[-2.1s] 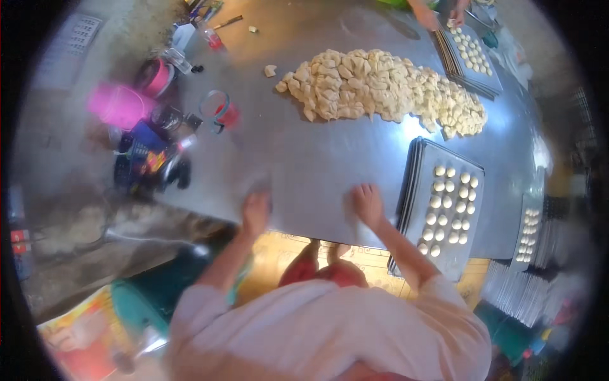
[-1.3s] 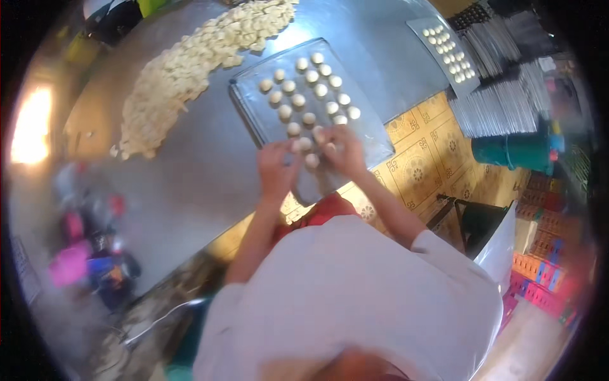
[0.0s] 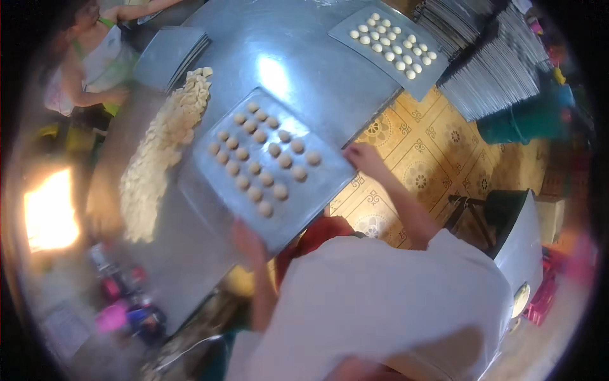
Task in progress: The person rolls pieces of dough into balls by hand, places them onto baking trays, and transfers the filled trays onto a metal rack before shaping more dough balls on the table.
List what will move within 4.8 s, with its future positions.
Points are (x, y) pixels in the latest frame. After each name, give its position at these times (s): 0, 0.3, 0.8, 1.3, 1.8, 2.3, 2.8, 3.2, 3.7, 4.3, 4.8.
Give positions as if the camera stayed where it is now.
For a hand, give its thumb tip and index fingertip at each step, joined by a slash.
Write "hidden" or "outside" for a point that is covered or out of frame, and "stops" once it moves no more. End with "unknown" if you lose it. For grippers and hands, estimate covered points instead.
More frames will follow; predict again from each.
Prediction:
metal baking tray of dough balls: (268, 168) (313, 114) (316, 101) stops
dough ball: hidden hidden hidden (172, 236) hidden hidden hidden hidden hidden (202, 175) (206, 175)
left hand: (242, 222)/(242, 218) (300, 155)/(306, 162) (177, 160)/(174, 158) (161, 241)/(161, 240) (190, 278)/(189, 277) (182, 267)/(179, 266) (178, 263)/(178, 263) (182, 262)/(181, 261) (179, 266)/(173, 266) (201, 177)/(197, 174) (149, 221)/(149, 222)
right hand: (346, 154)/(345, 153) (405, 122)/(404, 119) (385, 204)/(387, 197) (175, 222)/(178, 216) (198, 242)/(202, 237) (199, 262)/(197, 258) (195, 247)/(193, 244) (197, 247)/(195, 245) (195, 248)/(195, 242) (219, 166)/(212, 160) (186, 206)/(183, 199)

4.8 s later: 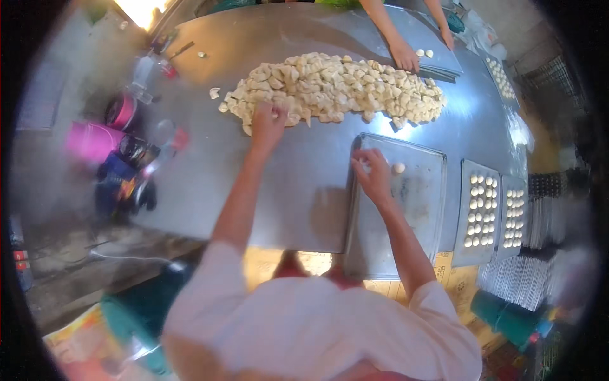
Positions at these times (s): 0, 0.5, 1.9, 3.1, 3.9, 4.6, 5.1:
dough ball: hidden (273, 181) hidden hidden (232, 194) (388, 180) (387, 174)
dough ball: hidden (280, 199) hidden hidden hidden (392, 179) (391, 173)
left hand: (284, 114)/(279, 113) (279, 181)/(279, 174) (256, 184)/(257, 181) (249, 202)/(246, 198) (246, 195)/(242, 186) (385, 169)/(379, 158) (384, 182)/(379, 170)
right hand: (354, 161)/(358, 153) (282, 198)/(284, 191) (291, 179)/(294, 176) (297, 195)/(299, 191) (299, 182)/(304, 179) (396, 174)/(399, 167) (393, 187)/(395, 178)

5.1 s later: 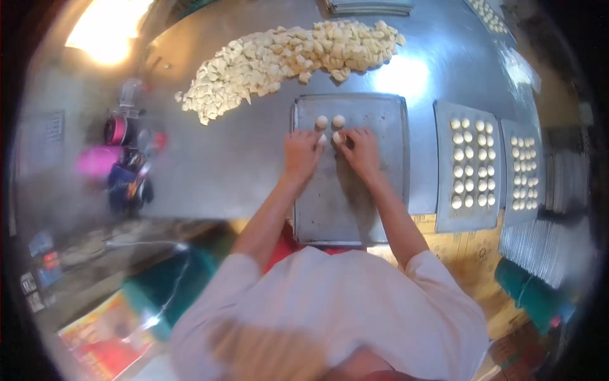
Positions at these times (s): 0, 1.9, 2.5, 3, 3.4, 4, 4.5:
left hand: (329, 148)/(323, 136) (205, 186)/(202, 181) (220, 174)/(219, 172) (223, 168)/(222, 163) (230, 177)/(229, 174) (220, 167)/(210, 158) (302, 174)/(298, 163)
right hand: (344, 152)/(344, 142) (291, 166)/(292, 166) (259, 169)/(260, 166) (250, 165)/(251, 162) (252, 181)/(252, 176) (250, 168)/(256, 165) (323, 179)/(327, 167)

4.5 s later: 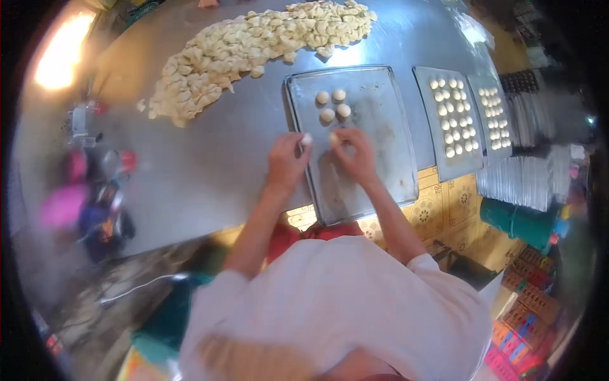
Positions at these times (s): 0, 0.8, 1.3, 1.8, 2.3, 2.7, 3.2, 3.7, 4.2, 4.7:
dough ball: (305, 140) (333, 134) stops
dough ball: (335, 139) (350, 128) stops
dough ball: hidden hidden hidden hidden hidden hidden hidden hidden (313, 157) (340, 155)
dough ball: hidden hidden hidden hidden hidden hidden hidden hidden (336, 153) (349, 145)
left hand: (309, 148)/(302, 137) (198, 56)/(186, 55) (237, 187)/(235, 185) (188, 204)/(178, 198) (196, 190)/(193, 186) (211, 187)/(208, 183) (205, 166)/(204, 165) (203, 167)/(193, 161) (313, 163)/(308, 151) (336, 136)/(328, 125)
right hand: (332, 148)/(335, 135) (384, 147)/(386, 142) (211, 69)/(216, 56) (274, 153)/(280, 152) (243, 172)/(245, 168) (243, 172)/(244, 167) (240, 163)/(237, 159) (235, 152)/(242, 147) (335, 162)/(337, 149) (349, 131)/(351, 119)

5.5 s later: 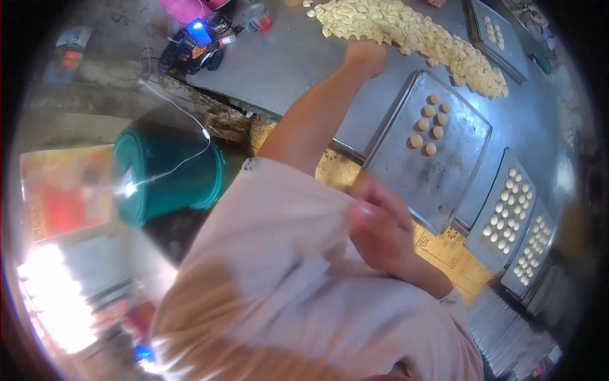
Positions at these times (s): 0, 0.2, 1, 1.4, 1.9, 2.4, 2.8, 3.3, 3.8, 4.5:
dough ball: hidden hidden hidden hidden hidden (370, 56) (326, 46) (295, 66) hidden hidden
left hand: (377, 64)/(377, 60) (368, 54)/(369, 46) (356, 60)/(355, 57) (355, 15)/(351, 13) (329, 50)/(327, 49) (366, 55)/(370, 52) (324, 45)/(330, 45) (296, 59)/(295, 61) (299, 83)/(299, 77) (308, 69)/(308, 69)
right hand: (347, 212)/(346, 207) (338, 287)/(319, 243) (318, 154)/(318, 129) (335, 138)/(349, 121) (375, 30)/(385, 28) (378, 56)/(381, 58) (353, 52)/(353, 52) (315, 55)/(321, 52) (368, 51)/(374, 54) (354, 88)/(358, 87)

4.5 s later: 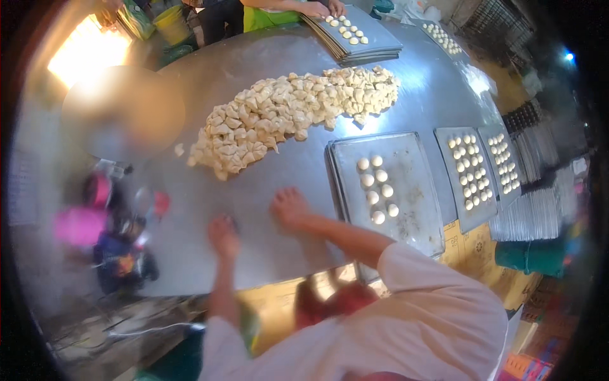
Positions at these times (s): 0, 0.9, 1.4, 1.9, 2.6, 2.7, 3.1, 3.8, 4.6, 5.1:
dough ball: hidden hidden hidden hidden (261, 235) (276, 228) (388, 227) (388, 228) (381, 235) (381, 235)
dough ball: hidden hidden hidden hidden (343, 246) (372, 245) (394, 223) (391, 224) (391, 228) hidden
left hand: (231, 226)/(230, 225) (237, 230)/(234, 227) (248, 236)/(245, 233) (253, 256)/(249, 254) (263, 234)/(260, 228) (282, 229)/(278, 223) (385, 234)/(381, 224) (385, 234)/(382, 225) (262, 124)/(253, 121) (286, 259)/(276, 261)
right hand: (284, 213)/(284, 208) (292, 215)/(291, 211) (307, 224)/(306, 218) (308, 240)/(308, 235) (346, 248)/(348, 238) (367, 250)/(372, 238) (395, 228)/(399, 218) (393, 230)/(392, 219) (406, 231)/(410, 229) (271, 101)/(272, 90)

